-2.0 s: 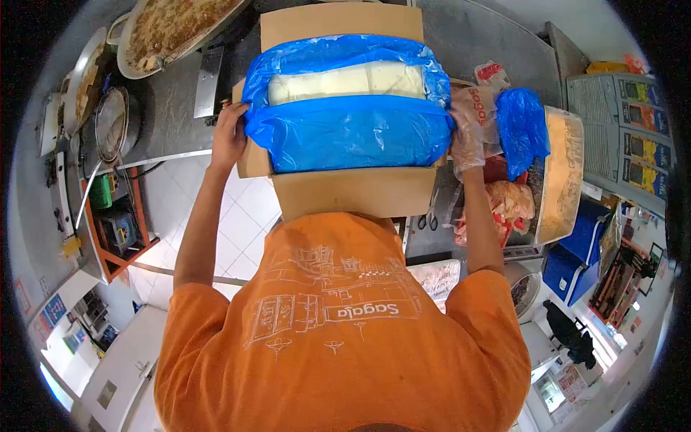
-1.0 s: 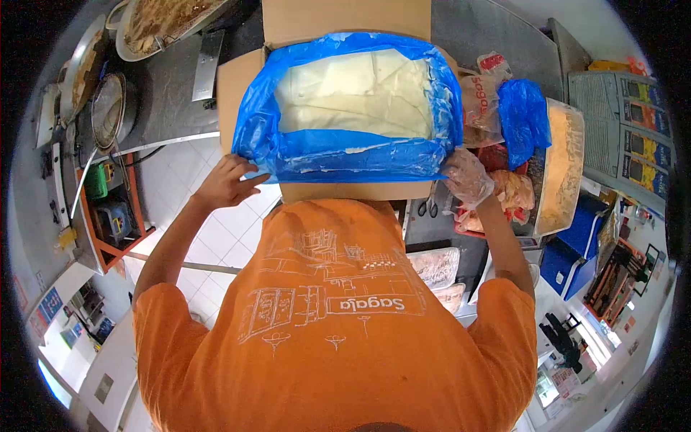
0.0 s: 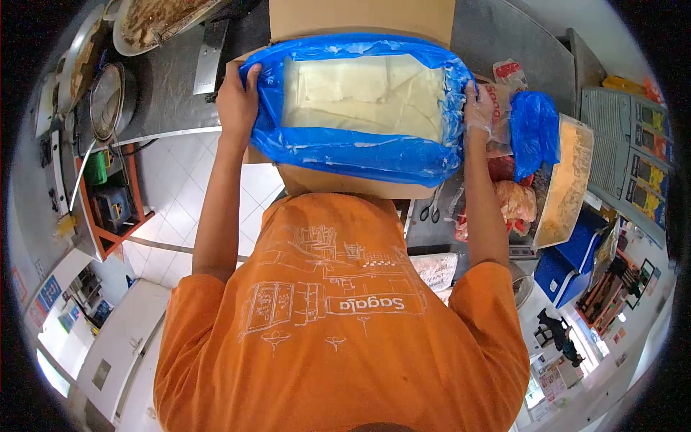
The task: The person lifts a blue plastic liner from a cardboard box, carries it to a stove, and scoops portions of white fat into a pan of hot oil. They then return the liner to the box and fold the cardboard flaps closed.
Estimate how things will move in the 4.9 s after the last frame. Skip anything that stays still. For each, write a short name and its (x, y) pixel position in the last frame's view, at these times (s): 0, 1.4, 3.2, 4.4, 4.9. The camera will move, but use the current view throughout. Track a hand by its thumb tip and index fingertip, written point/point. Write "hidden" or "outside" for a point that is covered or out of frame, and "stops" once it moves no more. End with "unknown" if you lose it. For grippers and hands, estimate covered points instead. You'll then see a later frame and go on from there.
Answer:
left hand: (253, 65)/(244, 67) (271, 51)/(283, 56) (247, 126)/(260, 127) (250, 108)/(271, 111) (253, 104)/(272, 110)
right hand: (467, 84)/(472, 85) (443, 92)/(437, 90) (448, 163)/(444, 154) (457, 145)/(456, 137) (456, 131)/(443, 127)

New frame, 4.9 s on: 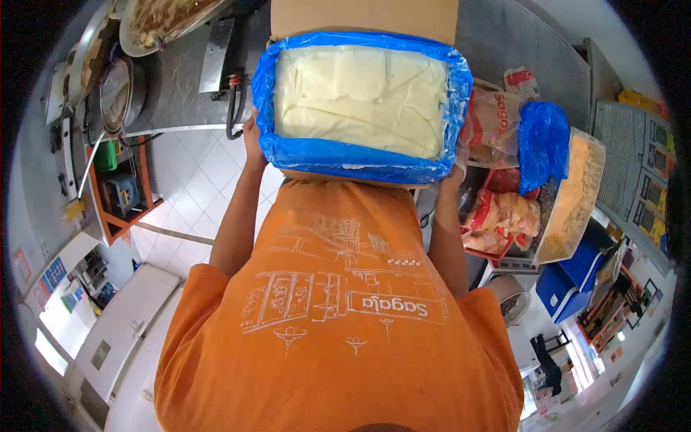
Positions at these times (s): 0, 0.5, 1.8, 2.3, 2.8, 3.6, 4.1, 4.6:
left hand: (252, 107)/(272, 113) (266, 102)/(279, 109) (262, 57)/(263, 49) (264, 33)/(264, 28) (275, 46)/(278, 47) (264, 98)/(273, 96) (269, 121)/(274, 115) (267, 118)/(277, 113)
right hand: (458, 140)/(446, 135) (452, 134)/(445, 124) (464, 67)/(463, 59) (466, 44)/(457, 42) (452, 59)/(443, 58) (456, 115)/(447, 110) (448, 142)/(440, 133) (450, 132)/(441, 123)

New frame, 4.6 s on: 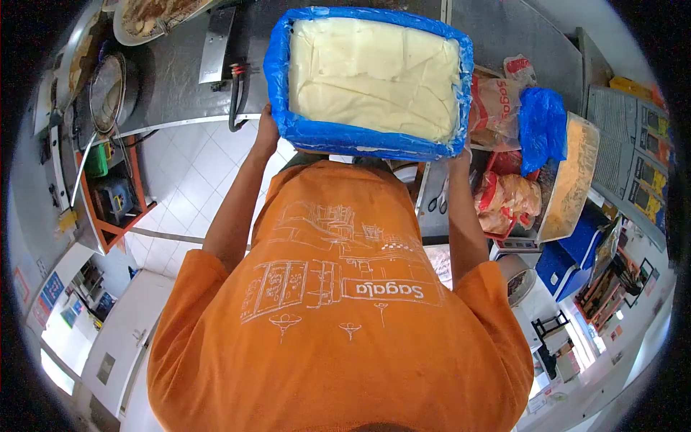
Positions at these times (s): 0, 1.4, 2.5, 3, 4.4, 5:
cardboard box of white fat with blue plastic liner: (371, 82) (377, 86) (176, 239) (135, 279) (76, 172) (80, 156)
left hand: (277, 105)/(287, 99) (293, 78)/(299, 73) (158, 278)/(162, 268) (139, 317)/(141, 309) (72, 202)/(78, 194) (77, 191)/(84, 183)
right hand: (460, 117)/(450, 108) (455, 88)/(445, 89) (190, 172)/(198, 177) (119, 229)/(127, 235) (78, 132)/(84, 130) (80, 112)/(88, 110)

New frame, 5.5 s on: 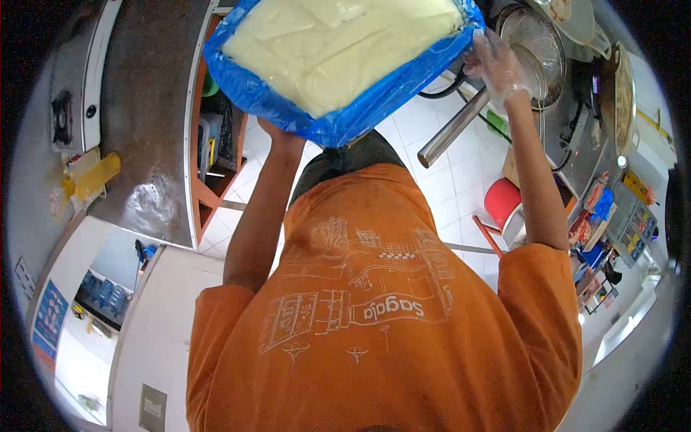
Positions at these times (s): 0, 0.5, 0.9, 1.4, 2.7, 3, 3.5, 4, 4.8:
cardboard box of white fat with blue plastic liner: (340, 52) (340, 53) (354, 24) (346, 18) outside outside outside outside outside
long-handled metal strainer set with bowl: (531, 56) (530, 65) (529, 61) (527, 61) (563, 83) (579, 84) (566, 72) stops
left hand: (255, 90)/(276, 67) (253, 90)/(283, 59) (275, 88)/(299, 61) (286, 85)/(301, 62) (302, 56)/(311, 38) (304, 62)/(309, 40) (308, 62)/(312, 50) (308, 67)/(305, 56) (296, 68)/(307, 53)
right hand: (478, 35)/(474, 40) (490, 143)/(495, 141) (510, 166)/(511, 162) (534, 158)/(525, 162) (541, 152)/(538, 152) (573, 125)/(575, 121) outside/(355, 16) outside/(309, 12) outside/(279, 12)

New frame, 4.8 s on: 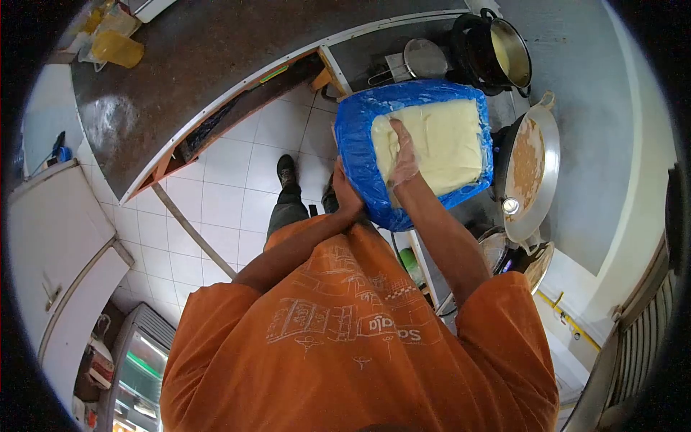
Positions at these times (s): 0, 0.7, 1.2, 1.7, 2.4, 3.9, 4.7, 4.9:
lump of white fat: hidden (390, 156) (449, 189) (544, 195) (511, 162) hidden hidden hidden
right hand: (394, 120)/(379, 122) (402, 128)/(386, 129) (481, 172)/(460, 159) (561, 189)/(552, 180) (527, 144)/(521, 152) (435, 136)/(428, 124) (409, 142)/(405, 117) (409, 140)/(401, 124)

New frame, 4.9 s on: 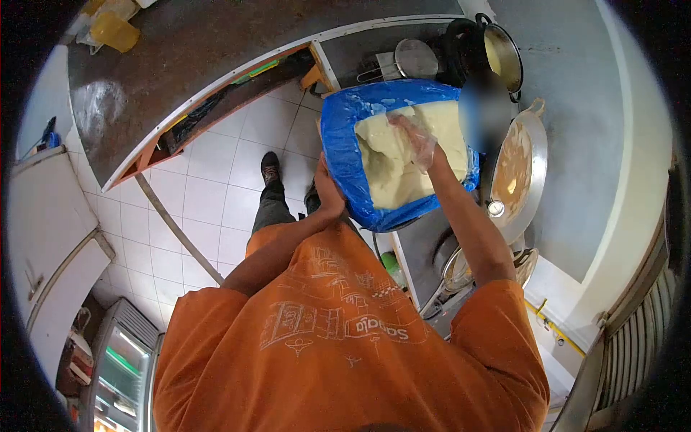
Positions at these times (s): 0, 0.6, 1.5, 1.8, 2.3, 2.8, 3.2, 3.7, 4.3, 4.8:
cardboard box of white fat with blue plastic liner: (402, 153) (410, 161) (429, 167) (436, 169) (448, 173) (437, 167) (433, 164) (427, 166) stops
lump of white fat: (393, 151) (377, 155) (514, 191) (526, 183) (505, 169) (505, 173) (517, 195) hidden hidden hidden
left hand: (325, 156)/(343, 151) (343, 162)/(343, 156) (334, 163)/(336, 158) (336, 161)/(336, 152) (345, 164)/(343, 156) (338, 163)/(337, 156) (337, 164)/(336, 161) (341, 163)/(342, 158) (312, 158)/(321, 158) (297, 170)/(305, 167)
right hand: (395, 137)/(387, 122) (384, 151)/(377, 132) (543, 203)/(535, 186) (546, 188)/(538, 179) (528, 162)/(517, 156) (531, 172)/(525, 164) (566, 188)/(537, 171) (452, 187)/(463, 145) (400, 196)/(413, 151) (398, 189)/(410, 144)

